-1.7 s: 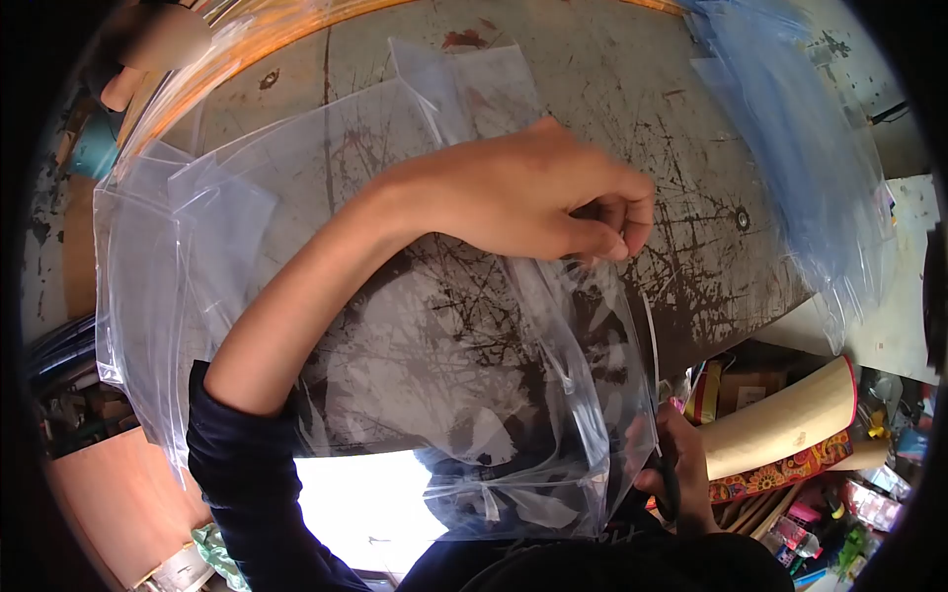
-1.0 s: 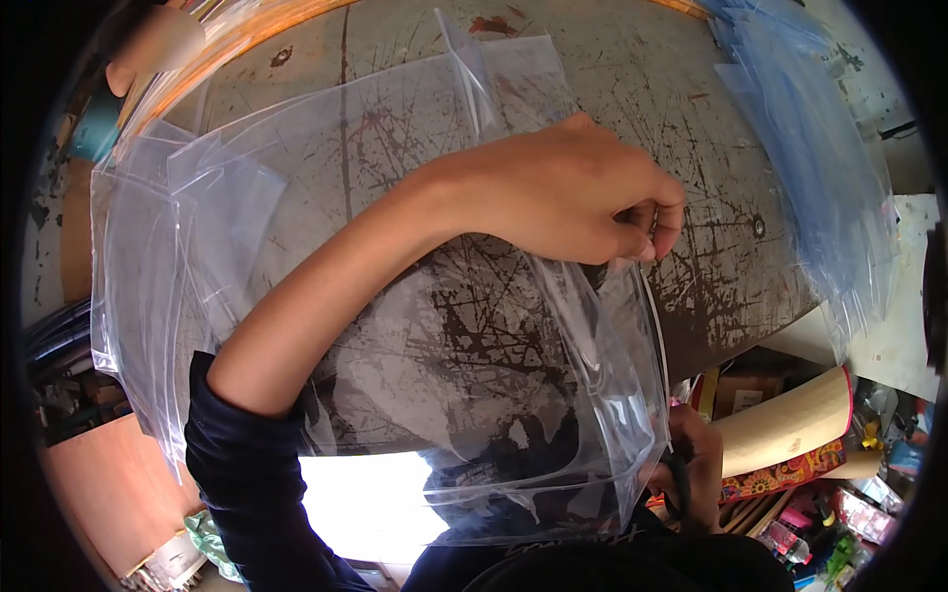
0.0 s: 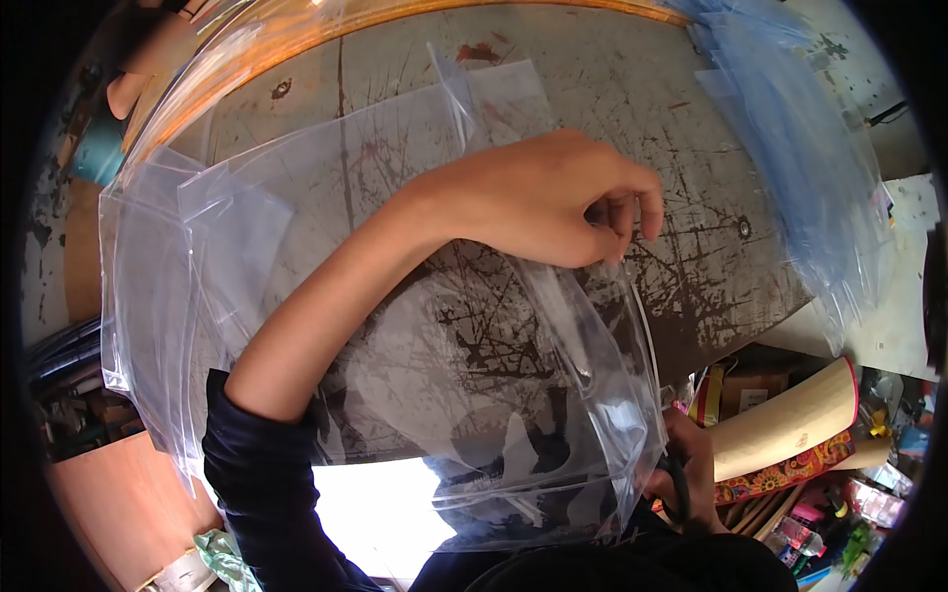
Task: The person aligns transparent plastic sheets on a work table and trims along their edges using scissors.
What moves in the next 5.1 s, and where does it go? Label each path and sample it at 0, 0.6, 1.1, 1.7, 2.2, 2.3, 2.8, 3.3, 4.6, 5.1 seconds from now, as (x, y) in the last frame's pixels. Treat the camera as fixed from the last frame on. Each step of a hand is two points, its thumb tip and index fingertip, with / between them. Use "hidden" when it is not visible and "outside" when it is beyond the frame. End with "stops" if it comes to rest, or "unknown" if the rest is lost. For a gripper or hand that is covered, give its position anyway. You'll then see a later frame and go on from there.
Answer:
left hand: (599, 237)/(641, 232) (602, 229)/(658, 195) (562, 184)/(598, 179) (604, 205)/(591, 197) (620, 227)/(605, 220) (618, 226)/(604, 218) (617, 222)/(603, 212) (616, 223)/(605, 211) (618, 218)/(605, 209) (619, 208)/(617, 197)
right hand: (631, 483)/(639, 439) (631, 441)/(643, 420) (625, 437)/(636, 426) (627, 464)/(643, 441) (621, 457)/(639, 435) (621, 453)/(639, 430) (622, 446)/(638, 428) (631, 449)/(647, 421) (620, 438)/(645, 412) (618, 439)/(643, 415)

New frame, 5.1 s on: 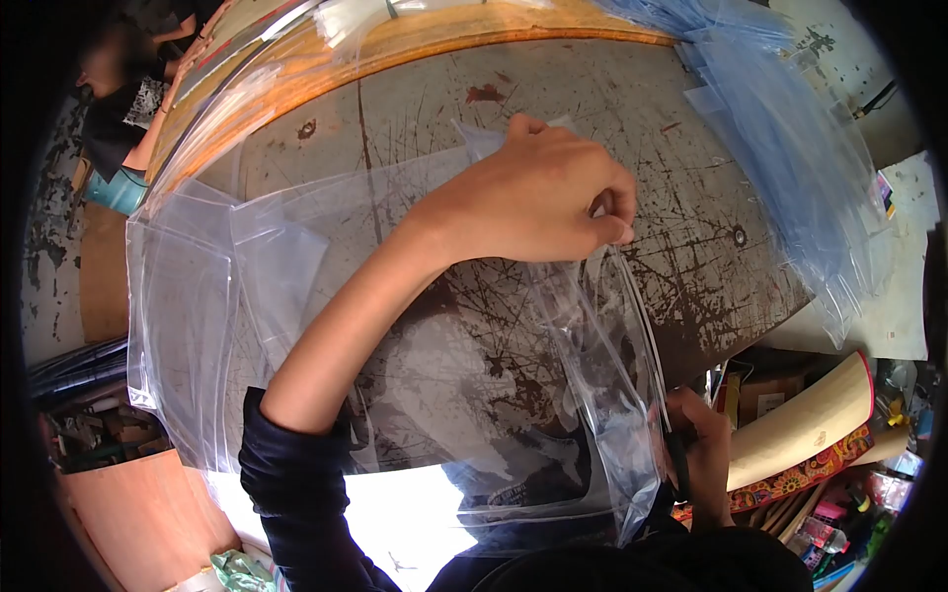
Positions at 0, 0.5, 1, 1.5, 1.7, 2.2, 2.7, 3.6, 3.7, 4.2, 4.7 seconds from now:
black-handled scissors: (665, 406) (662, 412) (670, 405) (672, 394) (672, 392) (672, 392) (675, 395) (674, 344) (685, 341) (762, 376) (747, 393)
left hand: (616, 231)/(614, 221) (572, 151)/(557, 140) (602, 126)/(563, 133) (622, 121)/(572, 136) (616, 118)/(567, 133) (619, 116)/(563, 137) (624, 114)/(562, 135) (628, 100)/(570, 135) (623, 93)/(571, 131) (654, 425)/(658, 383) (678, 354)/(661, 348)
right hand: (630, 442)/(653, 418) (626, 453)/(645, 433) (634, 448)/(656, 419) (631, 435)/(651, 405) (627, 438)/(647, 408) (624, 435)/(647, 411) (636, 443)/(654, 409) (628, 387)/(652, 370) (641, 382)/(664, 363) (764, 422)/(726, 383) (668, 434)/(709, 387)

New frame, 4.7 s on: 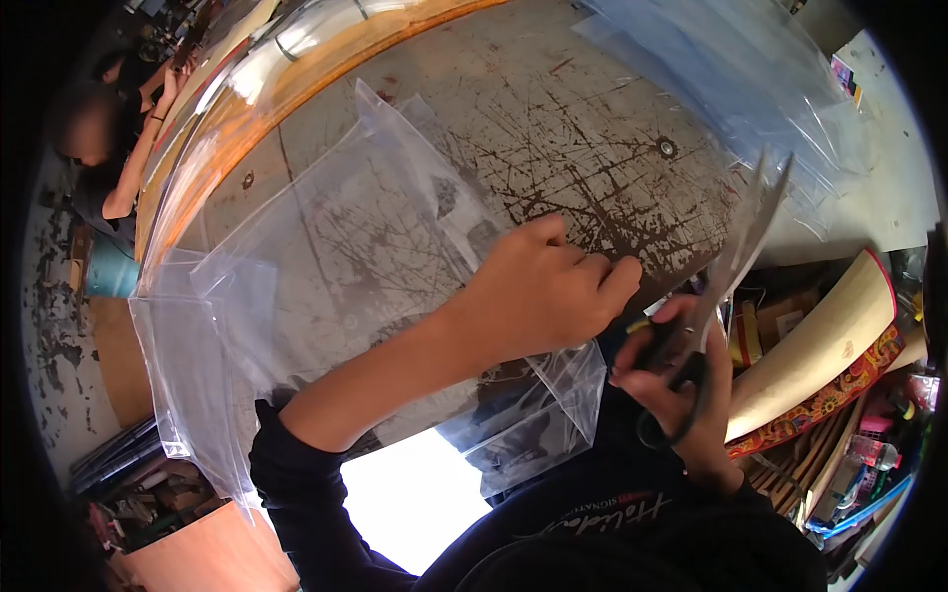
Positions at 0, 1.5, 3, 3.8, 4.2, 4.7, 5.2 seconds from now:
black-handled scissors: (705, 311) (643, 365) (652, 373) (649, 377) (679, 384) (639, 356) (633, 345)
left hand: (620, 286)/(595, 284) (575, 344)/(563, 199) (602, 351)/(579, 189) (508, 242)/(502, 238) (505, 225)/(508, 226) (497, 207)/(516, 203) (498, 204)/(519, 198)
right hand: (617, 373)/(660, 314) (670, 440)/(622, 415) (639, 454)/(647, 405) (635, 456)/(640, 412) (688, 461)/(654, 417) (644, 434)/(626, 394) (605, 417)/(619, 367)

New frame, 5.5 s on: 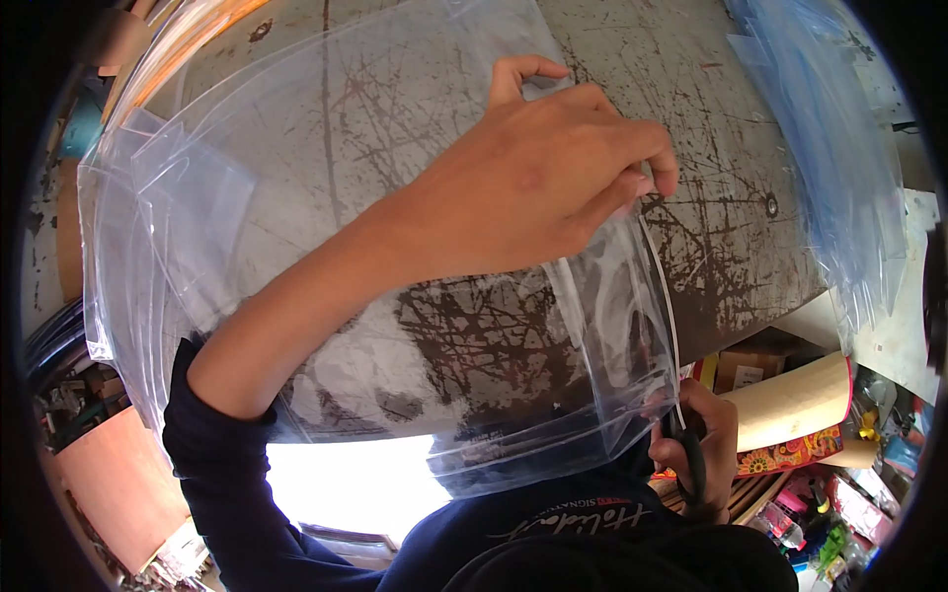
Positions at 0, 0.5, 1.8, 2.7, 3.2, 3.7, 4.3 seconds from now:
black-handled scissors: (677, 388) (676, 384) (692, 409) (669, 386) (666, 385) (668, 385) (654, 396)
clear plastic sheet cover: (415, 249) (410, 243) (379, 222) (391, 238) (394, 234) (388, 234) (379, 265)
left hand: (630, 183)/(653, 188) (632, 185)/(652, 184) (585, 215)/(575, 12) (610, 158)/(599, 48) (609, 157)/(602, 48) (604, 132)/(588, 27) outside
right hand: (632, 453)/(652, 407) (635, 448)/(655, 406) (688, 483)/(681, 432) (635, 438)/(647, 402) (624, 430)/(643, 399) (637, 433)/(647, 401) (612, 465)/(639, 407)

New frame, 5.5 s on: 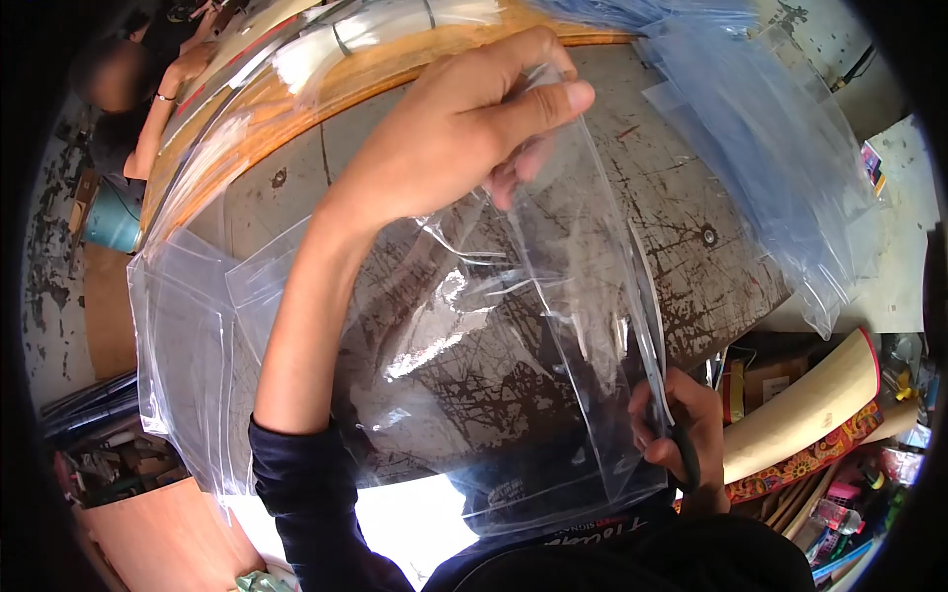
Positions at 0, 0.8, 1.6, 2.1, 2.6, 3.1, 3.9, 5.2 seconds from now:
black-handled scissors: (661, 391) (656, 381) (661, 363) (658, 356) (724, 265) (686, 201) (698, 233) (698, 233)
clear plastic sheet cover: (462, 318) (457, 321) (456, 328) (459, 328) (463, 328) (480, 338) (480, 348) (480, 323)
right hand: (639, 459)/(636, 406) (619, 456)/(636, 404) (639, 455)/(633, 383) (617, 435)/(635, 375) (694, 307)/(719, 266) (689, 254)/(706, 225) (588, 142)/(587, 166) (670, 327)/(662, 322)

